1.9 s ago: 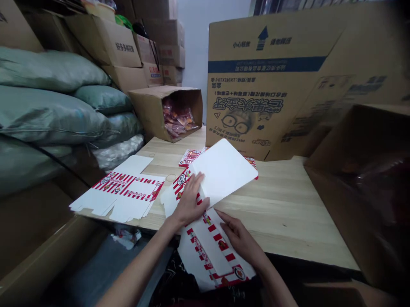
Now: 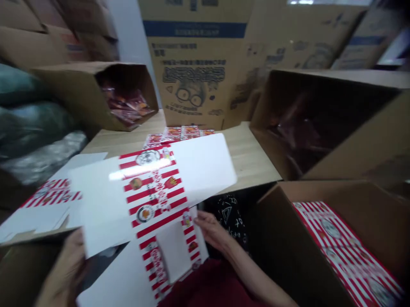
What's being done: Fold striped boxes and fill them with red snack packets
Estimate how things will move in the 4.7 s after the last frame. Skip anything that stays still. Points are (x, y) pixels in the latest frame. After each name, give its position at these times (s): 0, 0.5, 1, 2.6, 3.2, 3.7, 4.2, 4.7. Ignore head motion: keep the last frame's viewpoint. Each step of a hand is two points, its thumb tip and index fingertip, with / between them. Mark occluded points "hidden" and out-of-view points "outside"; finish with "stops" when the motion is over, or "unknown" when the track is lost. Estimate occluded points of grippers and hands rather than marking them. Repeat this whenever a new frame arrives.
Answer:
red-and-white striped cardboard box: (157, 217) (179, 212) (172, 235) (185, 219) (199, 228) (195, 234) (197, 239) (203, 244)
right hand: (193, 222)/(185, 215) (210, 229)/(211, 212) (195, 216)/(210, 193) (183, 274)/(168, 252) (210, 275)/(215, 287) (233, 165)/(222, 170) (196, 210)/(183, 201) (194, 204)/(196, 206)

